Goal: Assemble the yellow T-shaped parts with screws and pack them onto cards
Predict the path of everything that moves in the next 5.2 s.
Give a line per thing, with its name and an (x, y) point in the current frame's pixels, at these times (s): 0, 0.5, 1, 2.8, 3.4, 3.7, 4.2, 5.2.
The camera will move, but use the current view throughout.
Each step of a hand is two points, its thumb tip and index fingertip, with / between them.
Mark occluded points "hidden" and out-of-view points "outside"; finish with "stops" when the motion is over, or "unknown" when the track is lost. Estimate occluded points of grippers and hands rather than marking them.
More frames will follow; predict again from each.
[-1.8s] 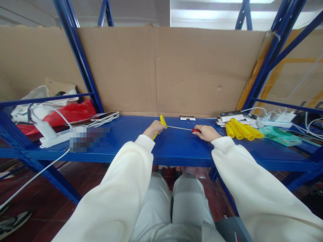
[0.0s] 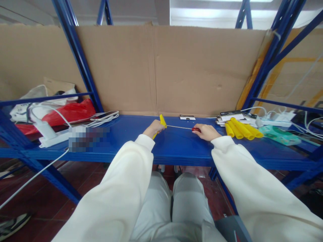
yellow T-shaped plastic handle: (160, 126) (160, 125) (160, 126) (160, 126) (162, 124) (163, 131) stops
red-handled screwdriver: (188, 128) (188, 129) (188, 129) (194, 128) stops
right hand: (193, 131)/(193, 129) (194, 132)/(193, 132) (193, 132)/(193, 132) (198, 129)/(199, 130) (202, 128)/(199, 128) (199, 128)/(197, 126) (198, 127)/(195, 124) (189, 123)/(187, 124)

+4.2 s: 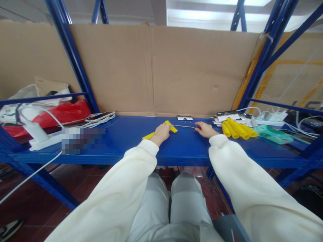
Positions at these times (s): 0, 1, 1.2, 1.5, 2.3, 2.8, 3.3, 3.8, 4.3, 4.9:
yellow T-shaped plastic handle: (160, 132) (161, 132) (161, 132) (161, 132) (161, 131) (161, 131) (160, 131) (160, 131) (160, 130) (168, 125)
right hand: (195, 127)/(192, 124) (187, 124)/(184, 124) (186, 126)/(186, 125) (183, 124)/(183, 124) (175, 127)/(174, 127) (173, 126)/(175, 126) (174, 126)/(175, 127) (173, 126)/(175, 126) (172, 125)/(174, 125) (175, 123)/(177, 124)

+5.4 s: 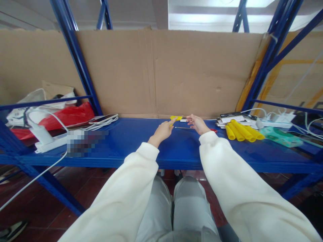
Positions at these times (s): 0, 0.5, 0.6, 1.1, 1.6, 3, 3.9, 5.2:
yellow T-shaped plastic handle: (173, 122) (167, 135) (167, 135) (168, 135) (168, 134) (168, 136) (167, 134) (165, 135)
left hand: (172, 127)/(175, 118) (172, 128)/(170, 120) (173, 129)/(170, 121) (173, 128)/(170, 121) (172, 128)/(169, 121) (177, 131)/(178, 123) (172, 127)/(171, 119) (169, 128)/(167, 120)
right hand: (188, 115)/(187, 119) (195, 125)/(192, 124) (193, 125)/(192, 124) (195, 126)/(193, 124) (191, 123)/(188, 123) (176, 124)/(178, 123) (185, 121)/(186, 121) (198, 130)/(199, 129)

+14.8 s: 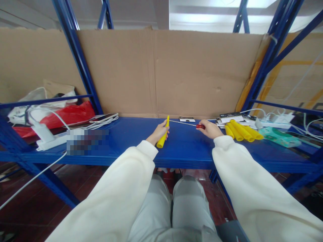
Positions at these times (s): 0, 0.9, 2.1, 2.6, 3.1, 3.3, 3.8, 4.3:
red-handled screwdriver: (192, 125) (192, 126) (192, 127) (194, 127) (198, 129) stops
right hand: (197, 127)/(198, 127) (196, 128)/(196, 128) (195, 129)/(195, 130) (198, 130)/(199, 130) (203, 131)/(203, 131) (205, 132)/(204, 132) (204, 130)/(203, 129) (204, 128)/(202, 127)

